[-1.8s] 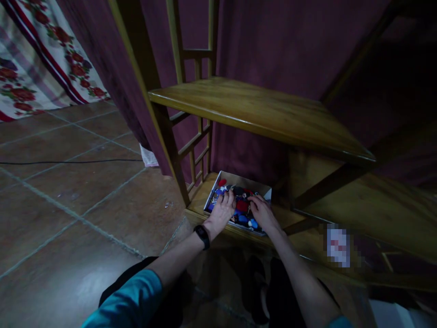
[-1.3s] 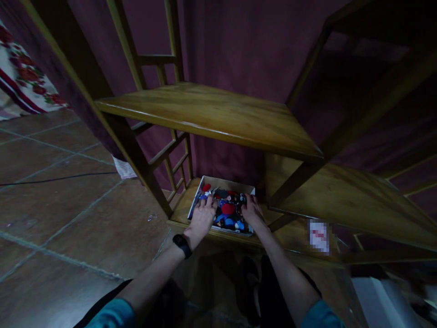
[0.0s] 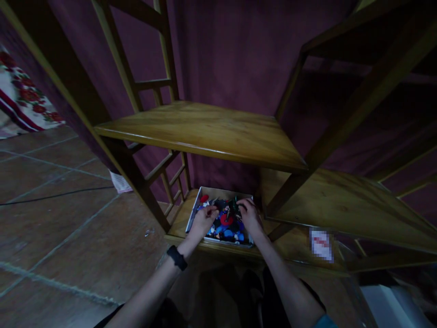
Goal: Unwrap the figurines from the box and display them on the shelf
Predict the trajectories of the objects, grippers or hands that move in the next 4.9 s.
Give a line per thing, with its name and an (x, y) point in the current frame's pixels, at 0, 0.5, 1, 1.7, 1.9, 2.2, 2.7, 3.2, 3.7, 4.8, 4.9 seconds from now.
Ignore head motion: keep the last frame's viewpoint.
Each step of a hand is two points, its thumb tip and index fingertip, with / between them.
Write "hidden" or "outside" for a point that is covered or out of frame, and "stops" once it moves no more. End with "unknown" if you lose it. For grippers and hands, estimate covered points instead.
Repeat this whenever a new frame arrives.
green and brown monster figurine: (233, 207) (224, 207) (223, 212) (233, 261) (257, 292) outside hidden outside outside outside outside
left hand: (218, 212)/(217, 210) (223, 217)/(220, 211) (220, 224)/(218, 217) (235, 309)/(219, 286) outside outside unknown
right hand: (242, 207)/(236, 205) (235, 212)/(227, 206) (233, 221)/(230, 214) (251, 282)/(248, 259) (271, 310)/(266, 278) outside unknown

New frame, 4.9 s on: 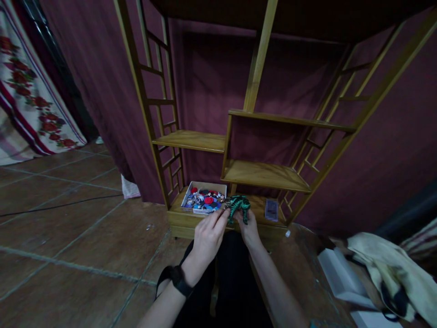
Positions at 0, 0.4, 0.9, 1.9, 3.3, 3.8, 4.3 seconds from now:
green and brown monster figurine: (237, 206) (230, 203) (224, 201) (228, 201) (223, 197) (217, 196) (221, 194)
left hand: (225, 226)/(231, 212) (226, 221)/(223, 213) (222, 215)/(217, 210) (229, 217)/(220, 208) (219, 208)/(216, 202) (220, 212)/(220, 211) (225, 212)/(229, 204)
right hand: (234, 212)/(233, 206) (235, 214)/(233, 208) (236, 216)/(235, 207) (235, 214)/(234, 207) (235, 220)/(235, 210) (222, 236)/(213, 230) (235, 230)/(227, 223)

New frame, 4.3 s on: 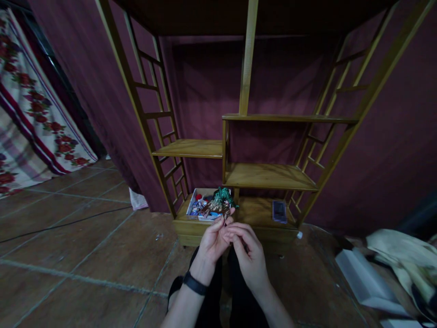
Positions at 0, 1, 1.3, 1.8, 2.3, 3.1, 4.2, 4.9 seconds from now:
green and brown monster figurine: (221, 201) (234, 194) (241, 186) (256, 174) (258, 169) (252, 153) (266, 145) (290, 114)
left hand: (227, 220)/(231, 210) (232, 209)/(228, 205) (238, 200)/(233, 195) (252, 188)/(246, 183) (254, 183)/(245, 177) (246, 164)/(245, 162) (262, 157)/(257, 154) (284, 130)/(274, 125)
right hand: (236, 238)/(227, 232) (255, 213)/(255, 200) (255, 205)/(255, 195) (267, 191)/(265, 185) (261, 184)/(260, 178) (267, 170)/(267, 161) (281, 163)/(280, 154) (305, 135)/(304, 128)

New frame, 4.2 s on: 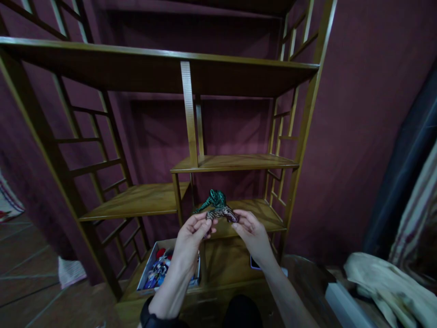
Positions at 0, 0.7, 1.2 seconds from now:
green and brown monster figurine: (218, 204) (233, 177) (244, 143)
left hand: (211, 223)/(210, 215) (226, 198)/(219, 187) (241, 159)/(235, 152)
right hand: (235, 225)/(234, 212) (249, 198)/(249, 187) (252, 161)/(256, 151)

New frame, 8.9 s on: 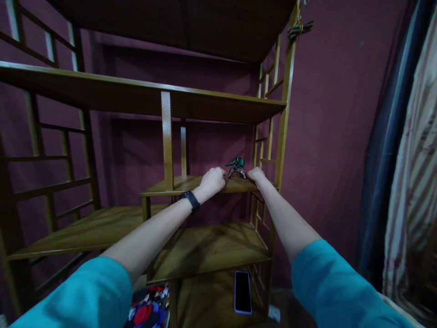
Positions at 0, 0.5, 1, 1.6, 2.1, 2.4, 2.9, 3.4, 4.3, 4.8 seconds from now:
silver and white figurine: hidden hidden hidden (123, 327) (123, 327) (123, 327) outside (120, 310) outside outside
left hand: (223, 179)/(227, 177) outside/(195, 321) unknown

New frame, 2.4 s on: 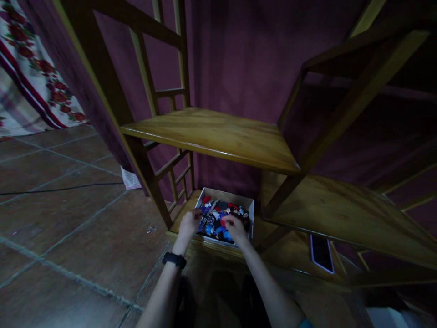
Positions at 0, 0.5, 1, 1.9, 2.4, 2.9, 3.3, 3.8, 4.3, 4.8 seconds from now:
silver and white figurine: (210, 219) (210, 219) (210, 209) (215, 250) (230, 306) (266, 313) outside outside outside outside
left hand: (200, 217)/(202, 212) (199, 221)/(202, 217) (207, 216)/(204, 214) (207, 270)/(206, 258) outside/(226, 311) outside unknown
right hand: (227, 223)/(222, 220) (223, 227)/(217, 224) (221, 221)/(216, 219) (238, 271)/(229, 256) outside outside outside unknown

